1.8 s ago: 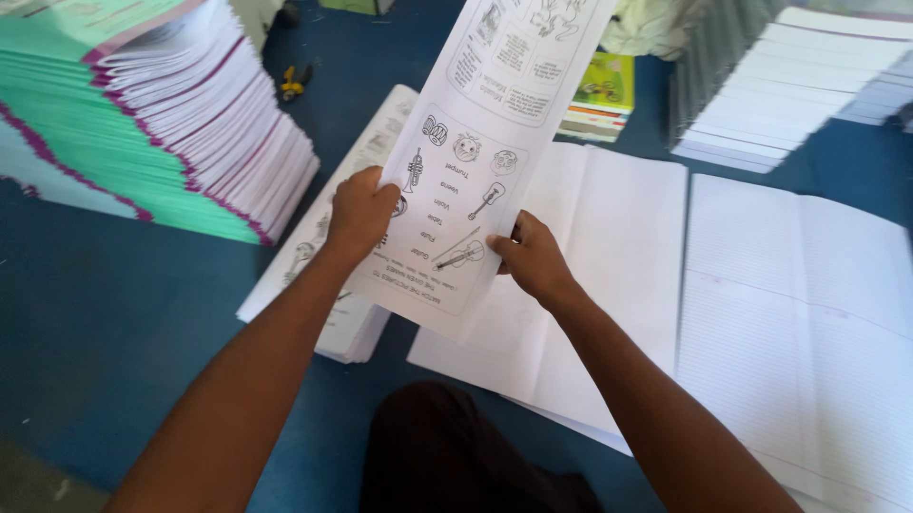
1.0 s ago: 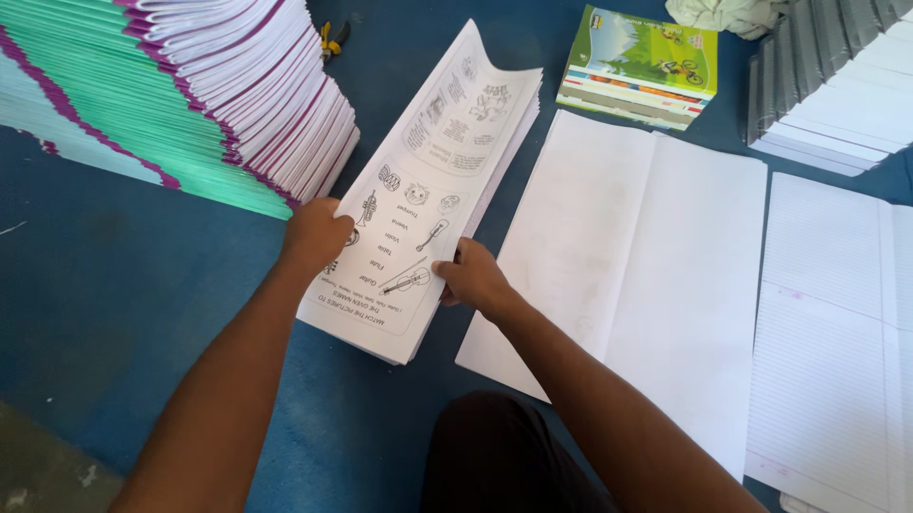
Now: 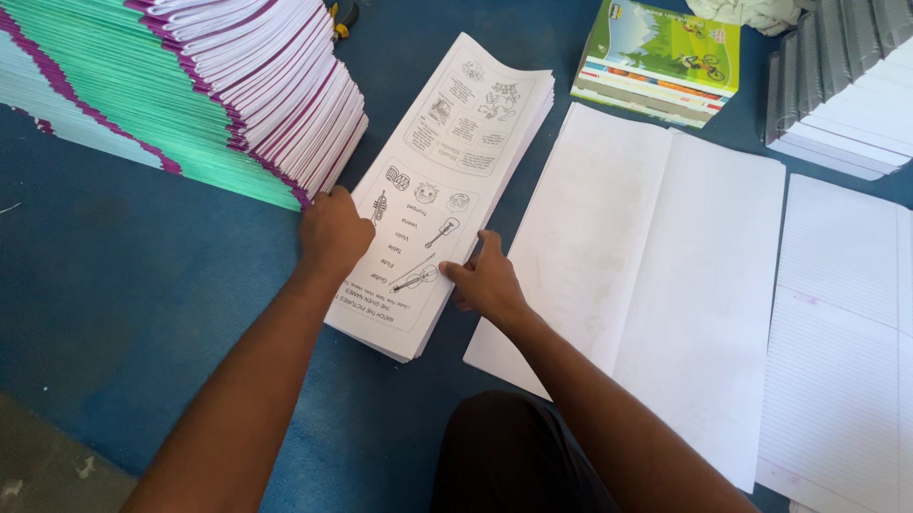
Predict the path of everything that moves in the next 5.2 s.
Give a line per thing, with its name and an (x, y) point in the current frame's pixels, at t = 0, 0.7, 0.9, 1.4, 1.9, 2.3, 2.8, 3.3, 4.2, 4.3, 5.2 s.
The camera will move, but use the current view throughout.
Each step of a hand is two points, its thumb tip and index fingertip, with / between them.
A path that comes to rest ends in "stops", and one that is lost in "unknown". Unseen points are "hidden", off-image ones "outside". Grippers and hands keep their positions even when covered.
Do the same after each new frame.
large ruled sheet with centre crease: (893, 325) (893, 325) (893, 325) (893, 325) (893, 325) (893, 325) (893, 325) (893, 342) (892, 342) (894, 342) (870, 343)
left hand: (358, 222)/(342, 204) (359, 226)/(327, 199) (395, 217)/(380, 182) (605, 294)/(597, 278) (674, 401)/(663, 382) (671, 399)/(659, 383) (671, 398)/(660, 386) (668, 397)/(658, 386) (675, 404)/(664, 394) (677, 404)/(665, 394) (877, 376)/(832, 345)
right hand: (445, 265)/(482, 238) (459, 250)/(477, 240) (511, 273)/(530, 251) (683, 363)/(685, 345) (796, 475)/(801, 444) outside/(803, 490) outside/(802, 486) (812, 496)/(808, 484) outside outside (884, 510)/(885, 501)

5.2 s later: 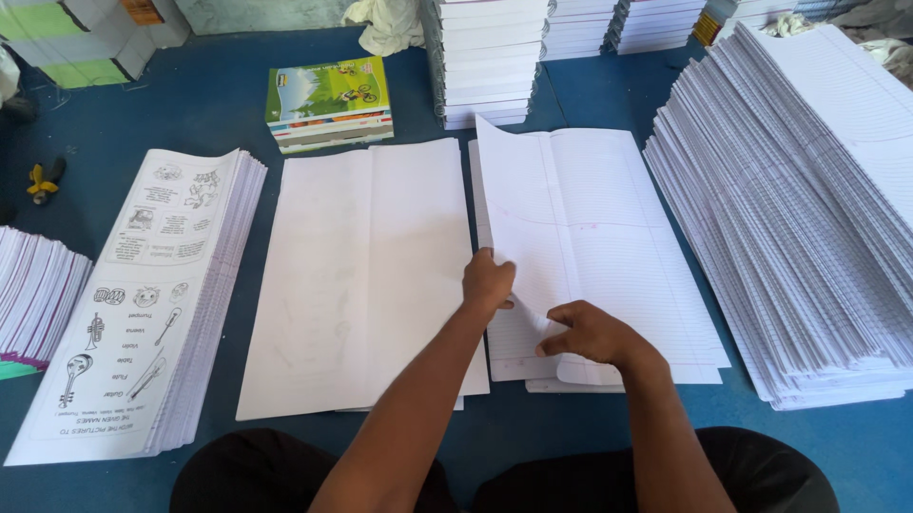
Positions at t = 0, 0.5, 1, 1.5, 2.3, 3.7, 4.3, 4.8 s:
large ruled sheet with centre crease: (571, 232) (544, 237) (541, 239) (542, 241) (540, 239) (533, 241) stops
folded section of ruled pages: (867, 128) (867, 128) (867, 128) (890, 136) (793, 82) (602, 237) stops
left hand: (513, 263)/(496, 255) (466, 291)/(456, 281) (461, 296)/(450, 285) (463, 298)/(454, 289) (461, 298)/(453, 288) stops
right hand: (541, 355)/(556, 346) (544, 329)/(561, 311) (762, 210)/(824, 157) (841, 222)/(896, 217) (792, 129)/(807, 123) (630, 241)/(638, 226) (628, 246)/(635, 233) (628, 248)/(648, 233)

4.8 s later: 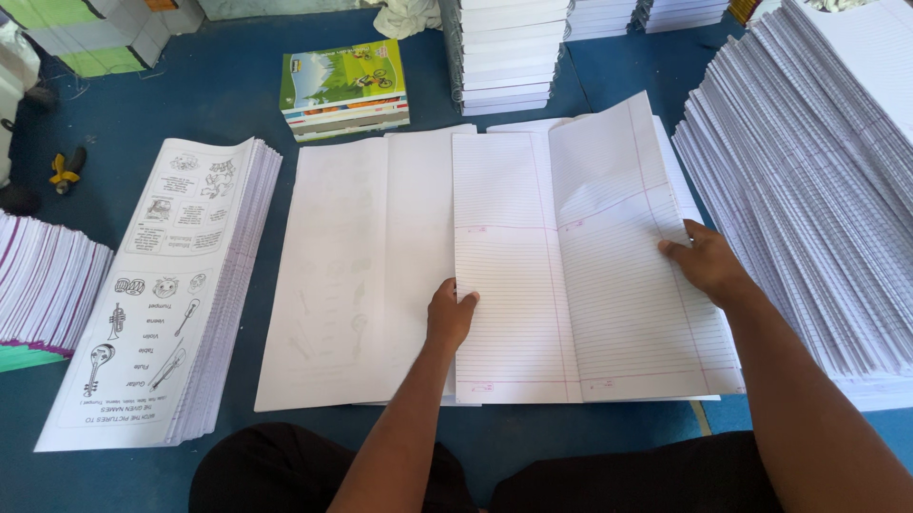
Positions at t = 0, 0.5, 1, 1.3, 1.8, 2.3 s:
folded section of ruled pages: (631, 235) (629, 236) (622, 240) (619, 239) (637, 241) (660, 243)
left hand: (474, 294)/(465, 284) (475, 293)/(464, 284) (475, 294)/(466, 284) (494, 276)/(497, 281) (610, 266)/(613, 270) (641, 284)/(642, 291)
right hand: (661, 244)/(683, 227) (665, 247)/(671, 237) (660, 261)/(679, 251) (659, 263)/(680, 251) (661, 250)/(675, 260) (679, 230)/(679, 258)

